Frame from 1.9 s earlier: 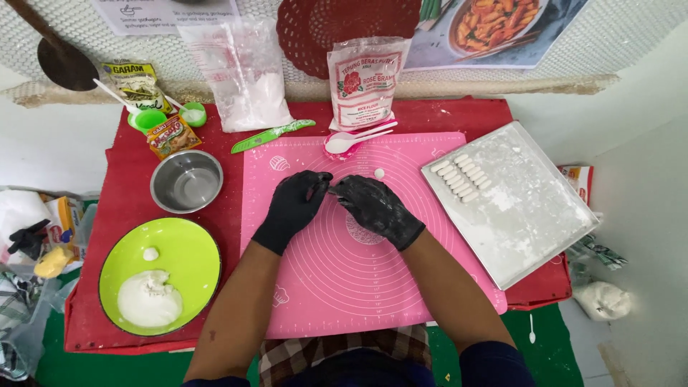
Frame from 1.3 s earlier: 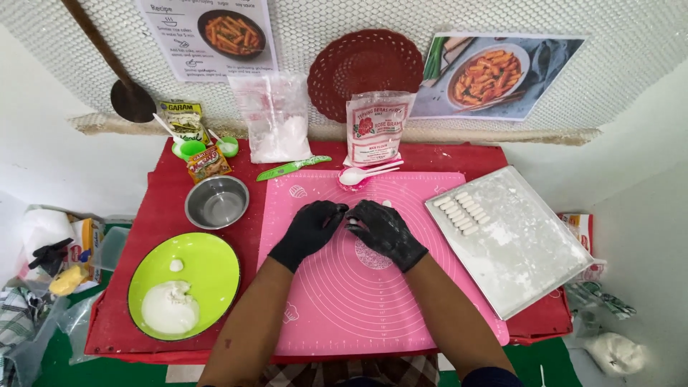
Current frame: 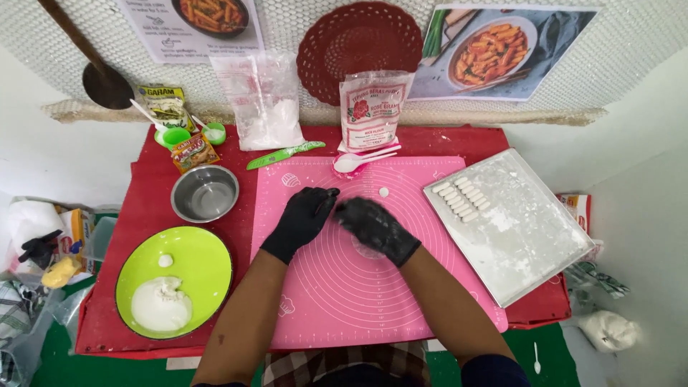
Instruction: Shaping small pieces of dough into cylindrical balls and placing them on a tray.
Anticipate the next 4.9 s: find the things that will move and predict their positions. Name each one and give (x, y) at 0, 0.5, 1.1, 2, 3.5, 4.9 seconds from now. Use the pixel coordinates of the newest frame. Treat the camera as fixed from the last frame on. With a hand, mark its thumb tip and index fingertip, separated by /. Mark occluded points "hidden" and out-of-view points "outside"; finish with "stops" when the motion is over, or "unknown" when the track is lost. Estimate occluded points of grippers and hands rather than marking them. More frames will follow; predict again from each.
left hand: (335, 200)/(336, 197) (344, 207)/(345, 196) (349, 222)/(345, 208) (331, 195)/(328, 192) (346, 216)/(346, 211) (309, 188)/(307, 179)
right hand: (337, 224)/(333, 215) (344, 208)/(340, 194) (338, 218)/(337, 209) (346, 220)/(342, 206) (342, 217)/(334, 203) (329, 213)/(323, 206)

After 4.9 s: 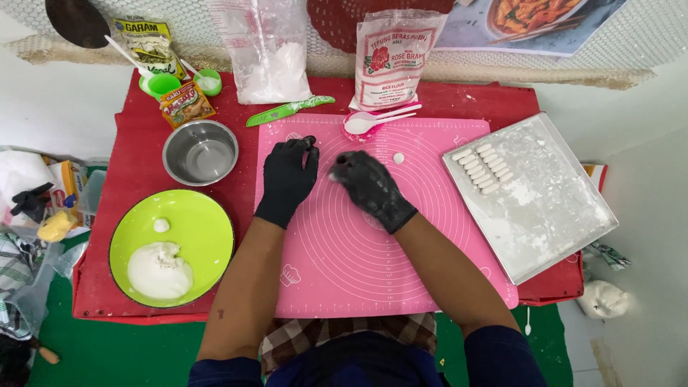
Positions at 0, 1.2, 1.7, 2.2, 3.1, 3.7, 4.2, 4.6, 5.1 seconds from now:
right hand: (337, 179)/(331, 171) (324, 210)/(318, 203) (329, 209)/(324, 201) (339, 196)/(336, 186) (356, 221)/(358, 208) (359, 187)/(353, 177) (348, 198)/(346, 190) (349, 206)/(348, 191) (345, 201)/(343, 189)

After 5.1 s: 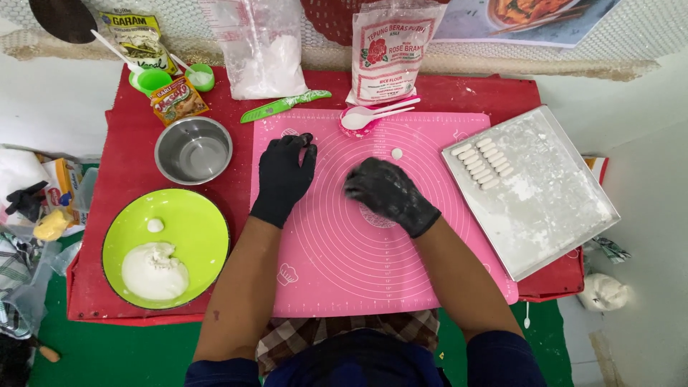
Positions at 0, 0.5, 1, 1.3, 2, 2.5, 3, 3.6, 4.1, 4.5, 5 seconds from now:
small white dough piece: hidden (356, 181) hidden hidden hidden (356, 181) (363, 184) (363, 181) (363, 178) (360, 192) (372, 205)
left hand: (314, 148)/(310, 137) (314, 148)/(310, 137) (314, 148)/(310, 138) (314, 147)/(310, 138) (313, 148)/(309, 137) (314, 148)/(310, 137) (314, 148)/(310, 137) (314, 148)/(310, 138) (315, 149)/(310, 137) (314, 149)/(310, 139) (347, 193)/(351, 171)
right hand: (343, 198)/(340, 186) (357, 183)/(351, 173) (354, 193)/(348, 181) (357, 180)/(356, 165) (355, 193)/(351, 181) (358, 185)/(351, 173) (358, 188)/(354, 175) (355, 200)/(353, 186) (362, 181)/(352, 170) (359, 202)/(357, 186) (376, 200)/(379, 185)

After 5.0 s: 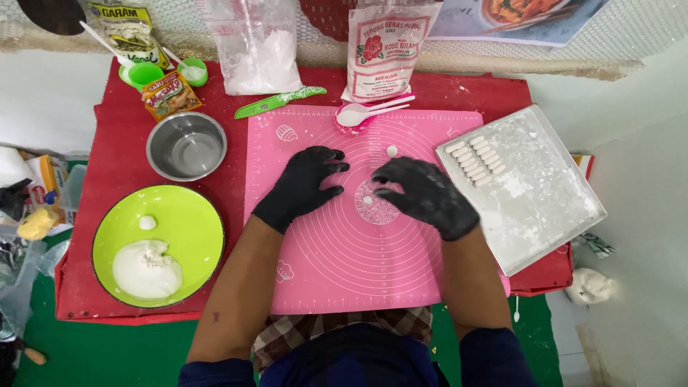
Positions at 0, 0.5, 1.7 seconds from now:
left hand: (342, 189)/(346, 166) (342, 191)/(342, 154) (355, 199)/(333, 136)
right hand: (371, 195)/(374, 180) (354, 233)/(359, 182) (362, 240)/(363, 190)

